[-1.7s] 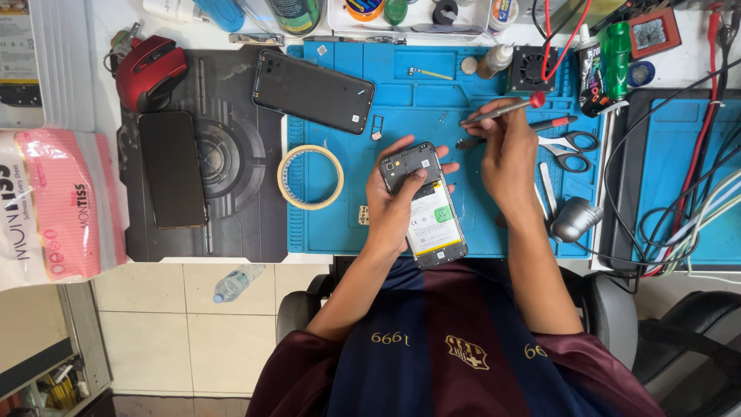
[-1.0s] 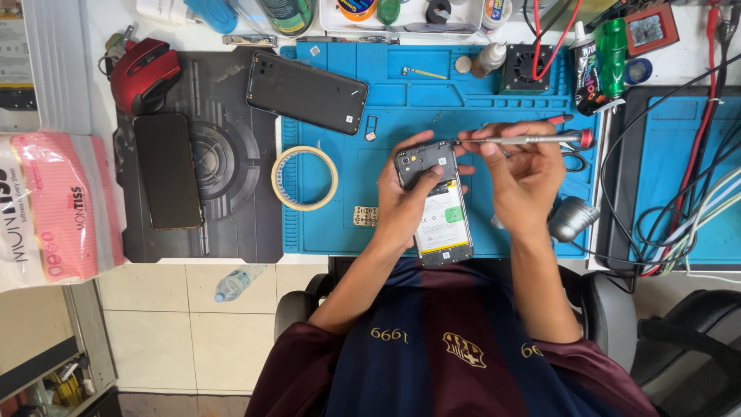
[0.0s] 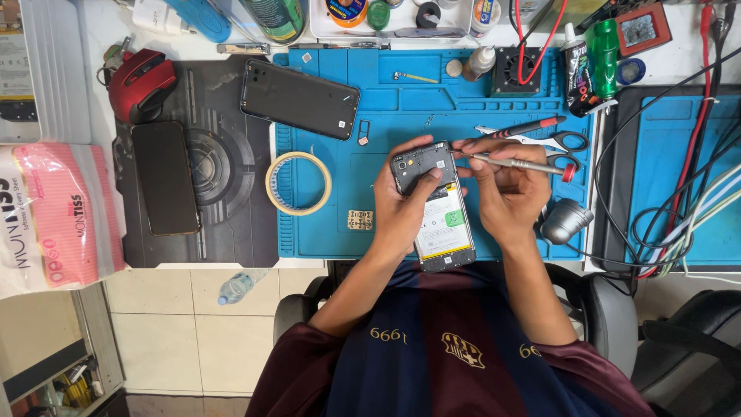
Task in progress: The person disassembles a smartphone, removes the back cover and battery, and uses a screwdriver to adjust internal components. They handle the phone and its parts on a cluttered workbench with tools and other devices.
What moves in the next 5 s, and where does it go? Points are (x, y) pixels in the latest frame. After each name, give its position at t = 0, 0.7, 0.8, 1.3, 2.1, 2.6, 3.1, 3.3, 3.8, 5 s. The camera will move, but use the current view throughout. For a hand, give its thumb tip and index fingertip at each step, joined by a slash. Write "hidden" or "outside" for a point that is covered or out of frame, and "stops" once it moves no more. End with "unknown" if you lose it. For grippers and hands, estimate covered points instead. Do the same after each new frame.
opened smartphone with exposed battery: (433, 206) (432, 207) (432, 207) (437, 210) (422, 216) (421, 218) (398, 206) (396, 205) (399, 204) (427, 212)
silver screwdriver with red cap: (515, 163) (508, 168) (508, 161) (501, 153) (478, 165) (471, 162) (467, 120) (457, 120) (470, 124) (525, 146)
left hand: (440, 170)/(432, 140) (440, 173)/(432, 146) (440, 174)/(433, 148) (448, 179)/(442, 152) (428, 178)/(421, 154) (427, 181)/(419, 157) (395, 170)/(386, 145) (394, 168)/(383, 141) (396, 168)/(397, 137) (437, 192)/(449, 150)
right hand: (474, 158)/(495, 148) (466, 163)/(485, 147) (468, 163)/(505, 133) (467, 161)/(546, 132) (473, 169)/(513, 155) (467, 164)/(502, 144) (479, 114)/(501, 101) (460, 114)/(477, 104) (482, 118)/(508, 110) (550, 147)/(587, 138)

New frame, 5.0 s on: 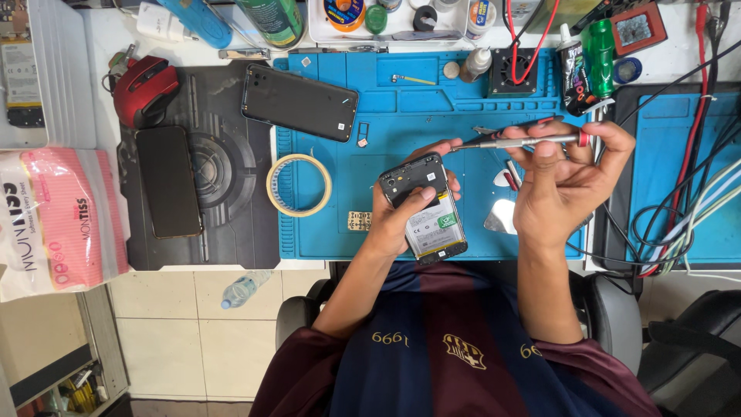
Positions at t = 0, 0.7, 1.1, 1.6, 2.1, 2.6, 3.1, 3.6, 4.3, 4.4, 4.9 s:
opened smartphone with exposed battery: (425, 210) (425, 209) (425, 212) (425, 213) (424, 214) (426, 203) (438, 201) (439, 202) (444, 201) (439, 197) (431, 189)
silver screwdriver with red cap: (521, 142) (529, 144) (532, 147) (533, 149) (532, 143) (534, 159) (514, 177) (510, 182) (498, 164) (498, 148) (500, 147)
left hand: (434, 190)/(446, 148) (438, 191)/(448, 151) (438, 193)/(450, 153) (440, 197)/(452, 155) (440, 195)/(453, 157) (395, 160)/(451, 143) (397, 153)/(463, 136) (402, 159)/(464, 138) (403, 154)/(462, 136) (393, 147)/(455, 129) (388, 145)/(447, 122)
right hand: (545, 143)/(582, 133) (553, 146)/(593, 136) (554, 146)/(593, 137) (554, 148)/(596, 137) (554, 134)/(593, 122) (559, 152)/(603, 144) (526, 182)/(576, 188) (516, 183)/(563, 181) (495, 171)/(535, 153) (513, 153)/(544, 130) (510, 157)/(546, 135)

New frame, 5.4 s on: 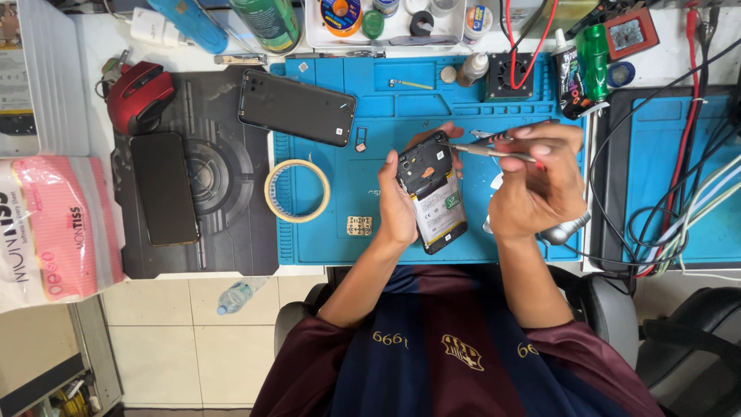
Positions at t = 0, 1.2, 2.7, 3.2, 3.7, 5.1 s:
silver screwdriver with red cap: (497, 154) (521, 158) stops
right hand: (508, 149)/(538, 134) (540, 166)/(574, 163) (538, 168)/(571, 165) (537, 166)/(571, 165) (534, 165)/(574, 154) (532, 166)/(575, 155)

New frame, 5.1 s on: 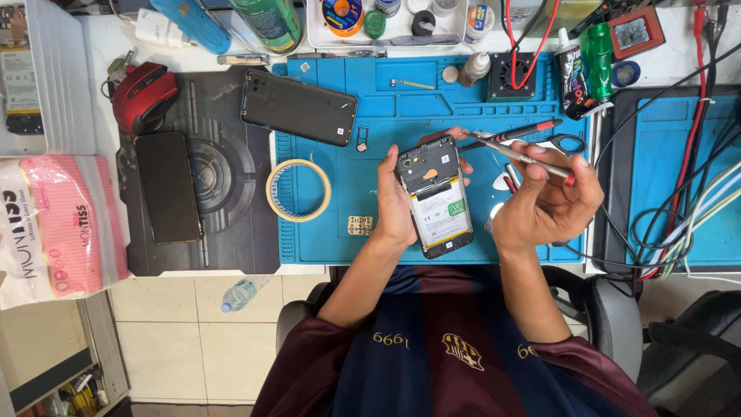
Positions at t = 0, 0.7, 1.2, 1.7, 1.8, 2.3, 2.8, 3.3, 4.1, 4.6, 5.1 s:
silver screwdriver with red cap: (520, 156) (512, 162) (529, 172) (485, 181) (484, 181) (483, 184) (467, 182) (472, 163) (469, 162) (504, 145) (498, 150)
left hand: (392, 145)/(454, 135) (395, 146)/(458, 134) (395, 147)/(454, 129) (395, 151)/(455, 130) (394, 152)/(454, 129) (396, 152)/(454, 128) (398, 157)/(448, 127) (397, 156)/(447, 130) (397, 156)/(450, 132) (425, 158)/(434, 144) (432, 155)/(442, 150)
right hand: (533, 167)/(576, 156) (525, 171)/(559, 166) (542, 180)/(586, 174) (503, 189)/(542, 180) (502, 189)/(539, 182) (500, 192)/(537, 183) (485, 181)/(506, 175) (488, 162)/(511, 141) (475, 166)/(503, 141) (531, 145)/(568, 119) (524, 153)/(560, 130)

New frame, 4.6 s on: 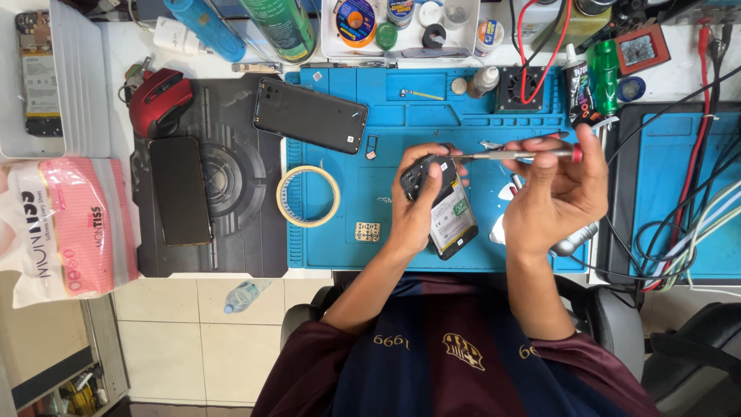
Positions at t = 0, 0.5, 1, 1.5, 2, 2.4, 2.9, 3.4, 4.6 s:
silver screwdriver with red cap: (514, 155) (508, 160) (508, 163) (515, 166) (515, 170) (519, 172) (518, 165) (487, 184) (471, 188)
left hand: (436, 166)/(445, 153) (443, 164)/(452, 159) (444, 162)/(450, 159) (450, 167)/(455, 163) (443, 164)/(450, 161) (447, 167)/(451, 163) (448, 166)/(452, 160) (381, 169)/(442, 147) (384, 165)/(441, 145)
right hand: (541, 155)/(577, 131) (534, 163)/(569, 141) (532, 166)/(565, 144) (550, 167)/(588, 147) (543, 177)/(581, 156) (542, 177)/(581, 154) (513, 165)/(580, 143) (487, 187)/(547, 169) (484, 193)/(522, 178)

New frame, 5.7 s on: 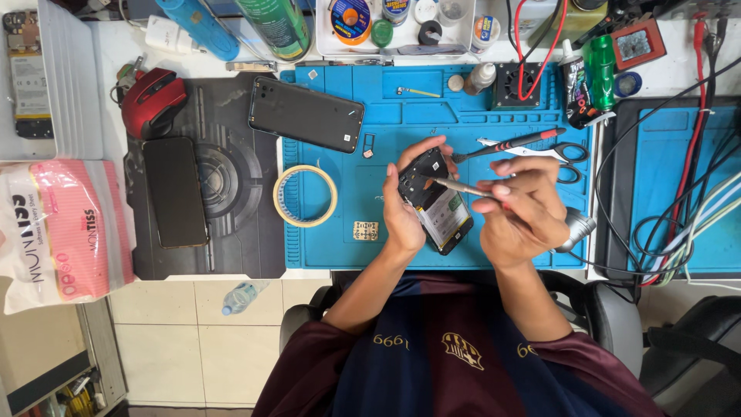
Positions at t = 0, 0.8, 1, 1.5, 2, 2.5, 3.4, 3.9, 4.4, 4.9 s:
opened smartphone with exposed battery: (435, 200) (422, 197) (413, 193) (396, 185) (394, 183) (403, 184) (428, 195) stops
silver screwdriver with red cap: (465, 189) (521, 147) (518, 135) (481, 132) (475, 130) (487, 130) (525, 142) (525, 141) (521, 147) (514, 157)
left hand: (387, 164)/(441, 140) (363, 167)/(414, 133) (351, 174)/(390, 129) (325, 173)/(363, 128) (325, 178)/(371, 133) (336, 168)/(388, 131) (361, 158)/(451, 130) stops
right hand: (478, 195)/(500, 178) (537, 149)/(575, 121) (539, 135)/(572, 113) (494, 130)/(508, 120) (488, 127)/(501, 117) (502, 128)/(520, 116) (553, 144)/(578, 133) (552, 144)/(577, 133) (547, 152)/(573, 141) (535, 166)/(560, 162)

